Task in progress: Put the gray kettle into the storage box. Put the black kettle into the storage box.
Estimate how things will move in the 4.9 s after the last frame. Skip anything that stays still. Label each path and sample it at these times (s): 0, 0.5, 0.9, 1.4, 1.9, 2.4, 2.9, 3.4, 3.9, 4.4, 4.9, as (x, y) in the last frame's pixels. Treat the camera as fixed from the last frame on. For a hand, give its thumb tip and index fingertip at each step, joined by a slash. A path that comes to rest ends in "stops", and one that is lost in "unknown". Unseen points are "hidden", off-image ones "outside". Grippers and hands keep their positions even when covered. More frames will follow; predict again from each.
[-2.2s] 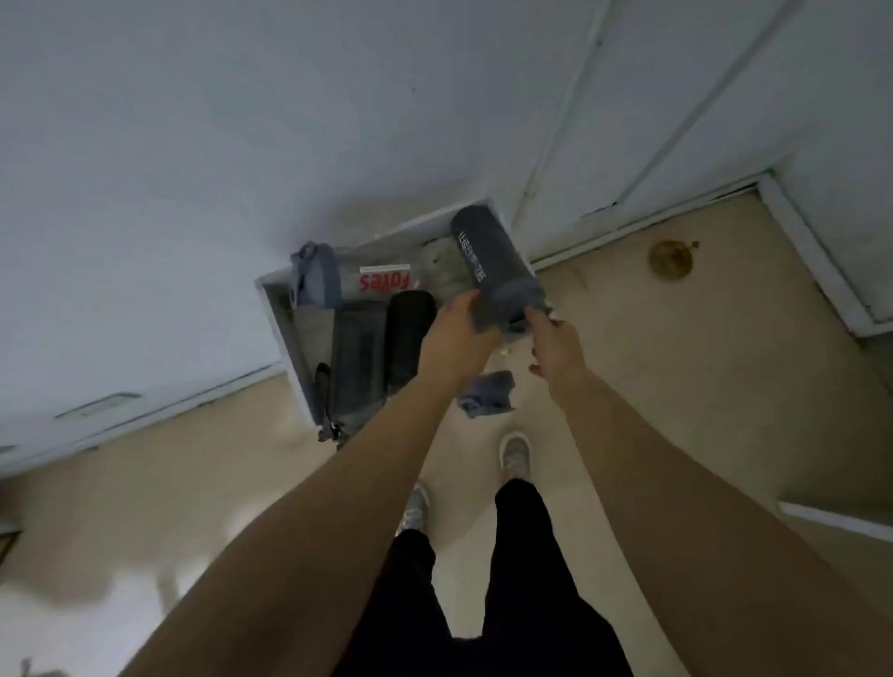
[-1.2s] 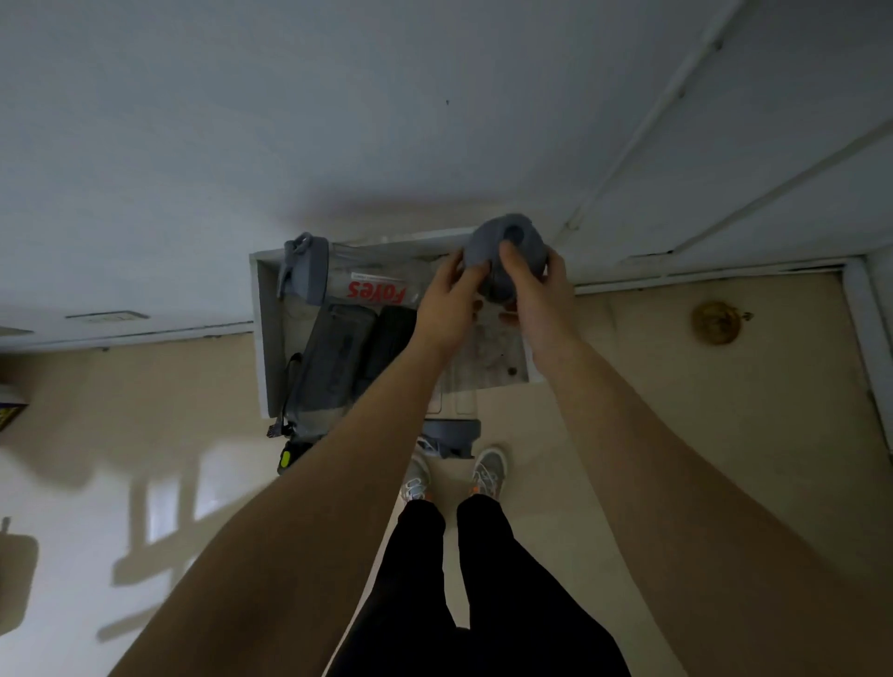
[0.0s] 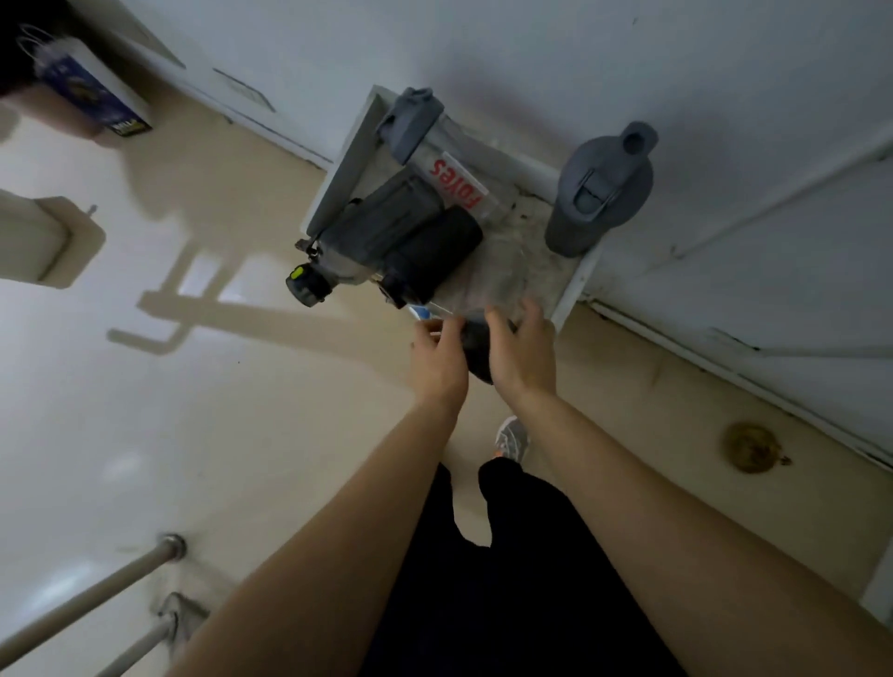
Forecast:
clear shaker bottle with gray lid: (488, 307) (519, 280) (558, 277) (548, 273) stops
black bottle: (431, 255) (431, 255) (431, 255) (431, 255) (442, 251) (467, 246) (456, 239) stops
square smoky bottle with green button: (366, 235) (366, 235) (366, 235) (366, 235) (366, 235) (366, 235) (367, 226) (360, 224) (341, 139) (341, 129) (341, 129)
clear shaker bottle with red lettering: (442, 161) (442, 161) (442, 161) (442, 161) (442, 161) (442, 161) (442, 161) (442, 161) (442, 161) (416, 139) (438, 150)
left hand: (455, 318)/(455, 326) (512, 269)/(485, 280) (546, 270)/(517, 274) (388, 309)/(386, 316) (414, 302)/(419, 243) (466, 236)/(478, 204) (355, 227)/(355, 204) (337, 188)/(348, 201) (315, 104)/(340, 147) (351, 95)/(376, 104) (397, 87)/(411, 101)
right hand: (491, 306)/(521, 296) (533, 261)/(546, 260) (582, 261)/(582, 259) (448, 336)/(446, 339) (432, 254)/(452, 266) (493, 261)/(473, 264) (366, 273)/(383, 278) (356, 227)/(388, 228) (360, 161)/(334, 169) (435, 142)/(450, 128) (431, 177)/(460, 122)

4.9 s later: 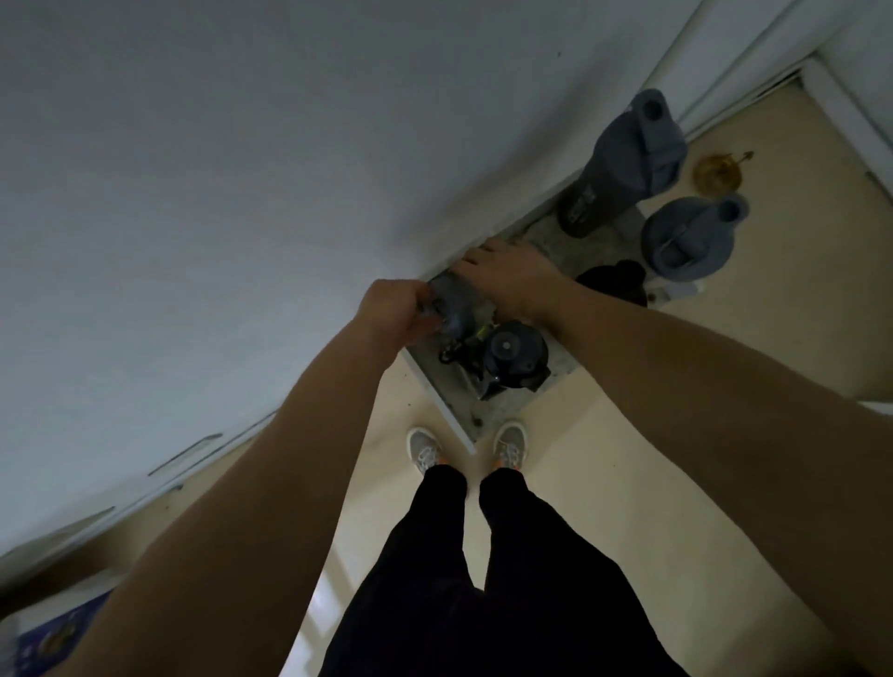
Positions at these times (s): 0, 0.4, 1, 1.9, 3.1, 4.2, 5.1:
black bottle: (614, 285) (614, 285) (614, 285) (628, 314) (612, 328) (607, 307) (603, 286)
clear shaker bottle with red lettering: (472, 295) (492, 248) (511, 273) (511, 273) (558, 235) (555, 227) (555, 227)
left hand: (427, 299)/(427, 295) (488, 230)/(469, 234) (523, 201)/(498, 190) (641, 319)/(611, 287) (566, 211)/(568, 215) (625, 309)/(587, 309) (562, 247)/(565, 266)
right hand: (495, 313)/(457, 263) (491, 299)/(504, 221) (604, 262)/(614, 233) (638, 322)/(630, 314) (568, 212)/(583, 205) (624, 307)/(611, 304) (716, 234)/(676, 228)

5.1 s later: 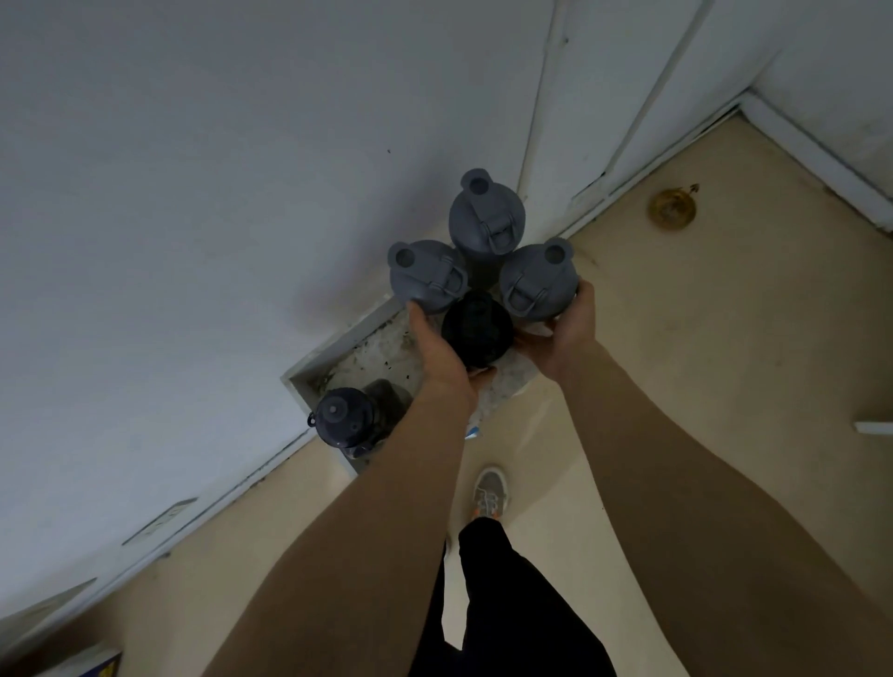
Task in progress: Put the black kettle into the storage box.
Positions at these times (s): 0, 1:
left hand: (420, 300)/(448, 313) (337, 465)/(352, 465)
right hand: (569, 276)/(531, 273) (396, 396)/(386, 413)

